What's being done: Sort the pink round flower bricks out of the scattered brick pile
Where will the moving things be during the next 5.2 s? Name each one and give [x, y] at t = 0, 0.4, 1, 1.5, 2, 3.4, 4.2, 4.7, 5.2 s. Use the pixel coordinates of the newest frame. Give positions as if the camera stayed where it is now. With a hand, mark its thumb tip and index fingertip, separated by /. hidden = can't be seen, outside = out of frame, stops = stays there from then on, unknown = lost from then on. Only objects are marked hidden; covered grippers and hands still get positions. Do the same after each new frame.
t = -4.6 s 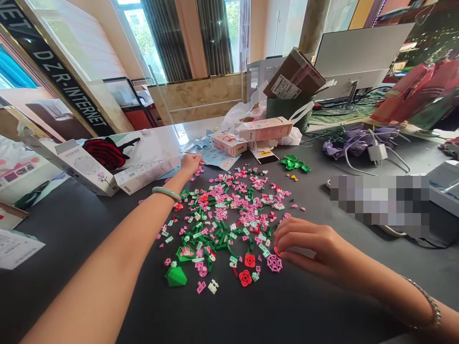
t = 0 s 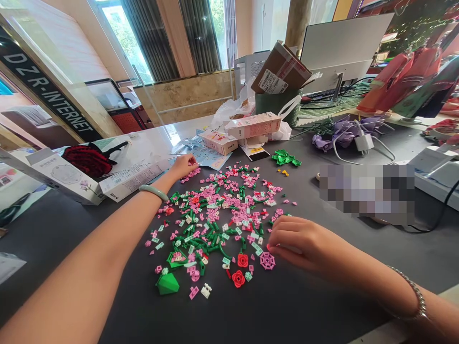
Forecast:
right hand: [271, 247]/[274, 258] [272, 248]/[275, 258] [271, 248]/[275, 259] [273, 249]/[276, 260] [273, 249]/[276, 262] [272, 254]/[282, 270] [272, 255]/[283, 270] [271, 256]/[283, 270] [271, 259]/[283, 273]

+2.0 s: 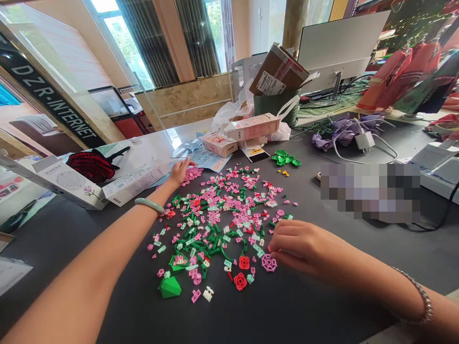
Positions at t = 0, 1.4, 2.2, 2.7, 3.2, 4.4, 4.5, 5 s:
right hand: [273, 251]/[277, 264] [273, 256]/[283, 272] [273, 257]/[284, 271] [272, 258]/[284, 272] [272, 261]/[285, 274] stops

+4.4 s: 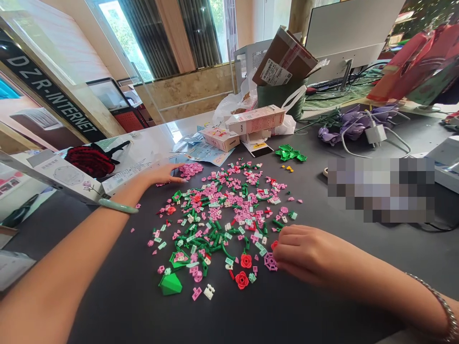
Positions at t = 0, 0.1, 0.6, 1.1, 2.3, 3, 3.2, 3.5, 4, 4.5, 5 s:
pile of mixed toy bricks: [222, 219] [222, 219] [222, 219] [222, 219] [222, 219] [222, 219] [222, 219] [222, 219] [228, 221] [224, 226] [221, 236]
handful of pink round bricks: hidden hidden hidden hidden hidden [205, 176] [198, 171] [186, 177] [153, 189] [155, 187] [156, 190]
left hand: [183, 175]/[185, 168] [183, 176]/[184, 169] [184, 174]/[184, 168] [185, 171]/[185, 166] [216, 186]/[218, 181] [212, 177]/[211, 176] [205, 170]/[207, 172] [193, 168]/[196, 175] [157, 179]/[162, 187] [159, 179]/[164, 187] [164, 180]/[163, 188]
right hand: [276, 260]/[290, 275] [276, 260]/[289, 276] [276, 260]/[289, 276] [276, 262]/[290, 277] [282, 261]/[290, 286] [279, 258]/[288, 285] [272, 250]/[279, 269] [251, 186]/[250, 182] [225, 180]/[219, 168] [215, 202]/[205, 186] [223, 240]/[204, 214]

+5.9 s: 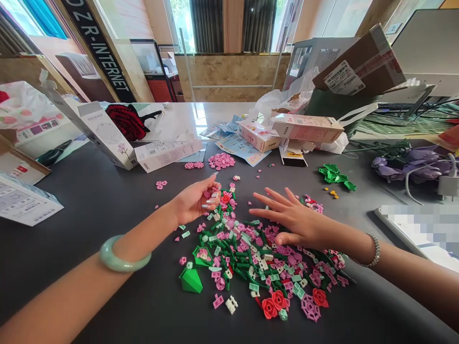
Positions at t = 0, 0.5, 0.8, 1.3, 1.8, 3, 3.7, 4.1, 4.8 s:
handful of pink round bricks: [210, 192] [221, 206] [222, 204] [219, 208] [219, 208] [228, 217] [227, 229] [231, 240] [235, 254]
left hand: [216, 176]/[216, 189] [221, 194]/[225, 200] [219, 198]/[223, 199] [219, 201]/[223, 203] [217, 202]/[225, 200] [226, 209]/[236, 206] [232, 218]/[234, 223] [240, 231]/[240, 238] [242, 249]/[243, 253]
right hand: [270, 251]/[249, 213] [241, 233]/[240, 234] [244, 229]/[243, 232] [242, 230]/[244, 234] [248, 226]/[246, 229] [242, 186]/[239, 185] [256, 179]/[249, 170] [225, 188]/[215, 175] [165, 208]/[158, 183]

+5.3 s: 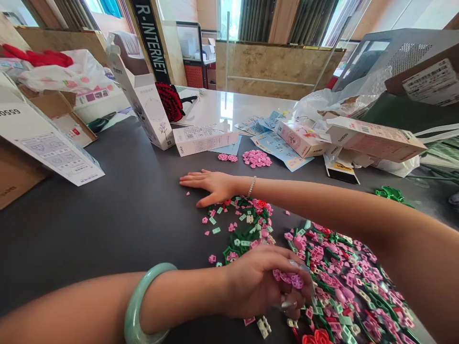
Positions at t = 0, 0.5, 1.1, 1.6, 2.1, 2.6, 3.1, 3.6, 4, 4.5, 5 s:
pile of mixed toy bricks: [319, 274] [320, 279] [317, 274] [319, 278] [322, 275] [321, 284] [314, 290] stops
handful of pink round bricks: [288, 279] [301, 306] hidden hidden hidden outside [297, 275] [307, 284] [277, 257] [288, 253] [265, 236]
left hand: [302, 276]/[301, 283] [313, 306]/[316, 316] outside outside outside outside [310, 262]/[344, 273] [328, 286]/[330, 262] [288, 234]/[311, 250] [288, 226]/[315, 239] [271, 216]/[286, 230]
right hand: [195, 208]/[178, 184] [228, 266]/[194, 237] [252, 224]/[228, 203] [263, 242]/[239, 207] [257, 201]/[246, 177] [287, 228]/[266, 216] [275, 222]/[267, 225] [283, 221]/[276, 229] [301, 216]/[292, 220] [303, 258]/[287, 254] [282, 227]/[274, 227]

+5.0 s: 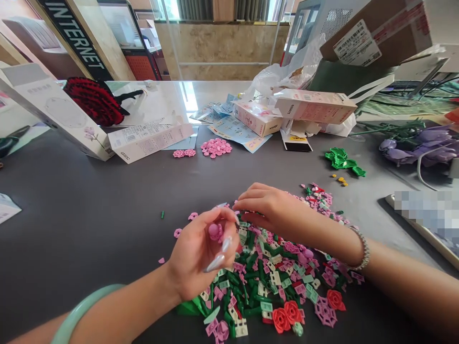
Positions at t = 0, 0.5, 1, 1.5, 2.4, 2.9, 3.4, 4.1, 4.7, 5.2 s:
handful of pink round bricks: [217, 232] [224, 236] [235, 243] [223, 239] [224, 237] [228, 237] [232, 242] [233, 244] [228, 248] [231, 245]
left hand: [224, 208]/[233, 220] [232, 214]/[247, 219] [240, 215]/[261, 225] [231, 214]/[246, 222] [231, 216]/[247, 215] [229, 207]/[254, 210] [232, 209]/[258, 216] [237, 214]/[268, 228] [236, 218]/[258, 236] [240, 216]/[263, 233]
right hand: [241, 215]/[235, 217] [241, 204]/[241, 209] [244, 233]/[237, 239] [274, 218]/[271, 213] [274, 219]/[270, 224] [278, 218]/[280, 227] [267, 217]/[277, 229] [249, 212]/[247, 220] [245, 204]/[246, 210] [248, 222]/[240, 225]

